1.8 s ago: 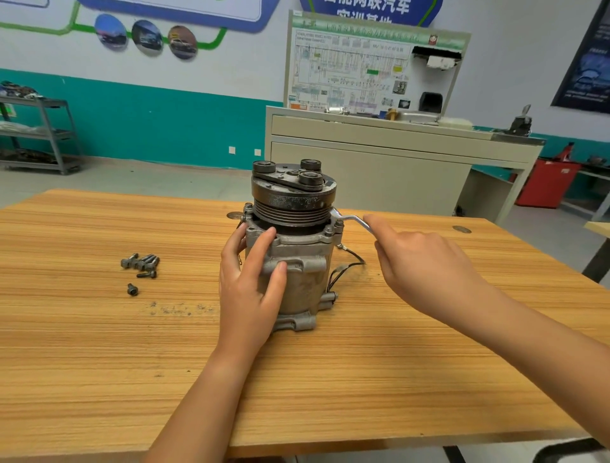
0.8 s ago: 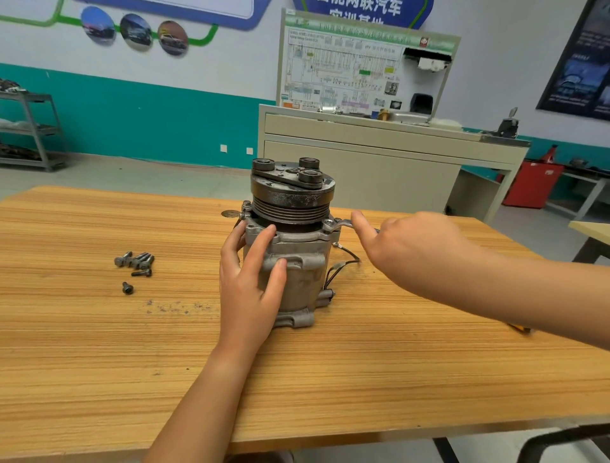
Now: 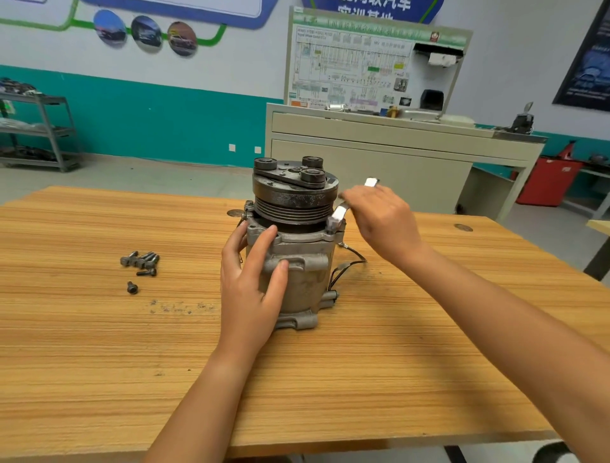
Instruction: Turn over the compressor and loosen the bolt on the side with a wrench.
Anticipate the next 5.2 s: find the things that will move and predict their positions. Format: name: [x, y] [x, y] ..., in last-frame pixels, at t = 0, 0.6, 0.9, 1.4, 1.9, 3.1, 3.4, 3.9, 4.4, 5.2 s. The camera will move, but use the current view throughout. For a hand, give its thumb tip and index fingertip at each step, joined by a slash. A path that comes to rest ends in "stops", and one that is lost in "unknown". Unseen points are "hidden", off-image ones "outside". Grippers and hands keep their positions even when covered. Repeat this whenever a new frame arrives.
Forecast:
silver ring wrench: [349, 201] [371, 235] [402, 255] [351, 221] [402, 212] [406, 260] [400, 269] [365, 221] [394, 180] [375, 262]
right hand: [356, 203]/[344, 195] [381, 245]/[363, 213] [377, 243]/[360, 198] [377, 224]/[358, 208] [390, 217]/[361, 203] [378, 243]/[358, 193] [370, 242]/[348, 197] [393, 227]/[363, 201] [382, 192]/[388, 151] [343, 236]/[318, 191]

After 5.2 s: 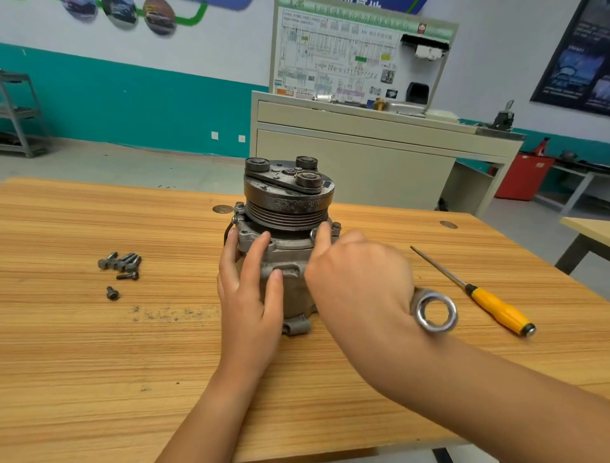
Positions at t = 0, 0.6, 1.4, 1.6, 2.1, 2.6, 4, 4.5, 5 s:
silver ring wrench: [374, 273] [417, 256] [392, 206] [349, 208] [374, 221] [408, 263] [410, 247] [347, 201] [371, 238]
left hand: [280, 270]/[274, 232] [280, 272]/[276, 233] [279, 271]/[277, 232] [280, 271]/[278, 233] [279, 277]/[270, 236] [296, 290]/[282, 239] [293, 290]/[287, 258] [284, 290]/[280, 251] [288, 286]/[278, 243]
right hand: [342, 247]/[314, 196] [395, 239]/[362, 198] [384, 213]/[355, 195] [368, 212]/[352, 208] [372, 232]/[361, 194] [381, 249]/[353, 200] [372, 235]/[340, 192] [357, 205]/[341, 201] [375, 244]/[356, 203]

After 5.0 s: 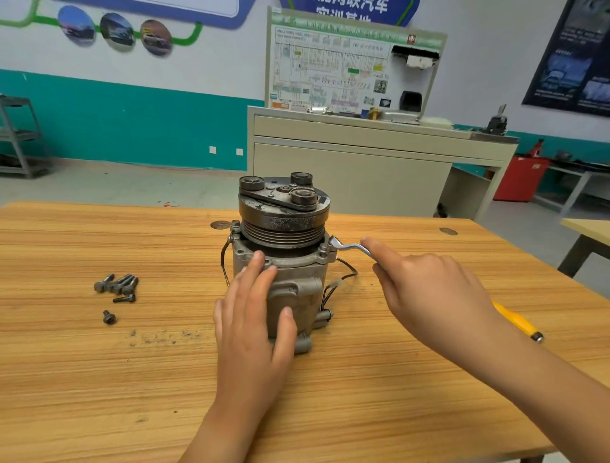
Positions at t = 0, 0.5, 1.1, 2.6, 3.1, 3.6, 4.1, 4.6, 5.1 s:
silver ring wrench: [369, 253] [400, 286] [340, 225] [395, 226] [404, 216] [405, 278] [412, 264] [342, 219] [364, 255]
left hand: [286, 306]/[275, 261] [285, 305]/[277, 264] [278, 300]/[275, 263] [281, 305]/[281, 270] [283, 305]/[271, 255] [284, 307]/[274, 264] [284, 308]/[276, 262] [289, 306]/[265, 252] [285, 307]/[265, 256]
right hand: [374, 259]/[353, 218] [363, 270]/[336, 213] [339, 230]/[331, 220] [375, 233]/[340, 212] [388, 212]/[378, 184] [373, 259]/[348, 221] [363, 245]/[335, 205] [347, 221]/[333, 209] [378, 266]/[353, 216]

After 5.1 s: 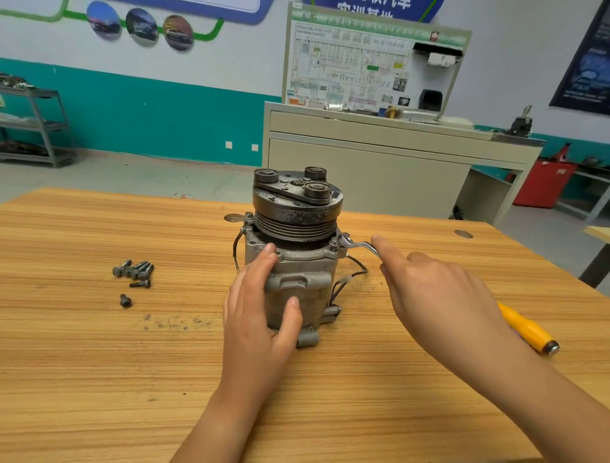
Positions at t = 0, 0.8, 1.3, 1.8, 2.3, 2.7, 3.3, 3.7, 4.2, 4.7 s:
silver ring wrench: [376, 252] [420, 263] [367, 218] [386, 247] [370, 244] [416, 272] [349, 220] [387, 265] [390, 258] [349, 235]
left hand: [294, 299]/[276, 248] [294, 298]/[282, 249] [294, 300]/[284, 248] [292, 301]/[283, 252] [292, 301]/[281, 253] [294, 292]/[277, 246] [277, 267]/[244, 204] [267, 259]/[239, 203] [266, 260]/[240, 207] [263, 262]/[244, 212]
right hand: [388, 264]/[366, 213] [380, 252]/[345, 201] [382, 228]/[365, 213] [383, 251]/[376, 237] [403, 253]/[374, 228] [385, 257]/[350, 207] [359, 228]/[350, 214] [359, 255]/[339, 214] [362, 251]/[334, 216] [391, 255]/[362, 228]

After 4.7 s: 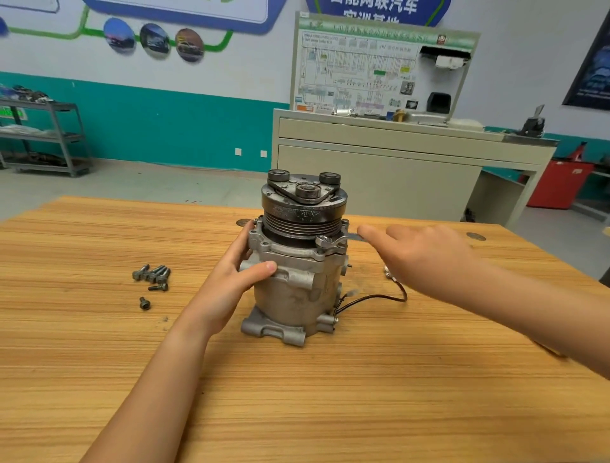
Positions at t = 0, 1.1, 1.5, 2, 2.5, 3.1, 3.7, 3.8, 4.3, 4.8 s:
silver ring wrench: [360, 238] [375, 290] [364, 306] [361, 310] stops
left hand: [277, 265]/[258, 216] [327, 240]/[314, 235] [326, 247]/[325, 237] [319, 244]/[331, 239] [331, 240]/[327, 237] [320, 244]/[322, 238] [315, 244]/[325, 240] [324, 245]/[325, 239] [317, 242]/[332, 239] [334, 240]/[328, 238]
right hand: [403, 257]/[373, 231] [370, 269]/[364, 259] [356, 277]/[349, 267] [347, 281]/[340, 270] [341, 282]/[334, 279] [342, 283]/[334, 278] [342, 284]/[334, 284] [342, 284]/[334, 287] [342, 284]/[332, 281] [341, 285]/[333, 280]

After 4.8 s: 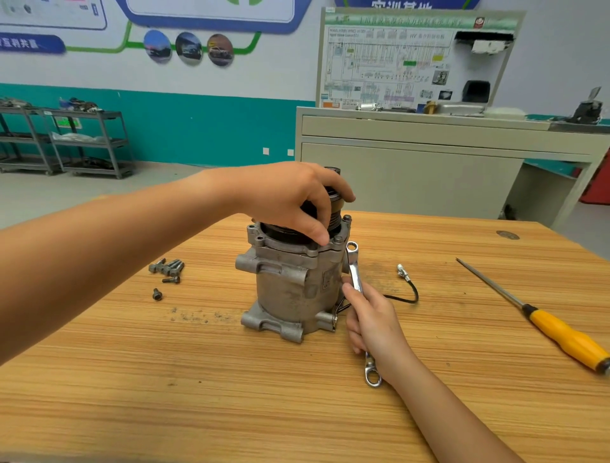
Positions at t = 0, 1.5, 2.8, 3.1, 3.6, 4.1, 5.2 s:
silver ring wrench: [362, 311] [373, 296] [435, 240] [387, 217] [390, 247] [370, 238] [435, 245]
short dark bolt: [315, 239] [149, 295] stops
left hand: [329, 237]/[324, 234] [289, 256]/[243, 192] [269, 235]/[245, 215] [273, 232]/[247, 209] [270, 234]/[246, 210] [270, 236]/[245, 212] [265, 236]/[246, 211]
right hand: [342, 284]/[335, 278] [363, 308]/[348, 288] [420, 262]/[390, 218] [400, 226]/[382, 218] [387, 245]/[367, 230] [371, 245]/[353, 207] [376, 253]/[376, 228]

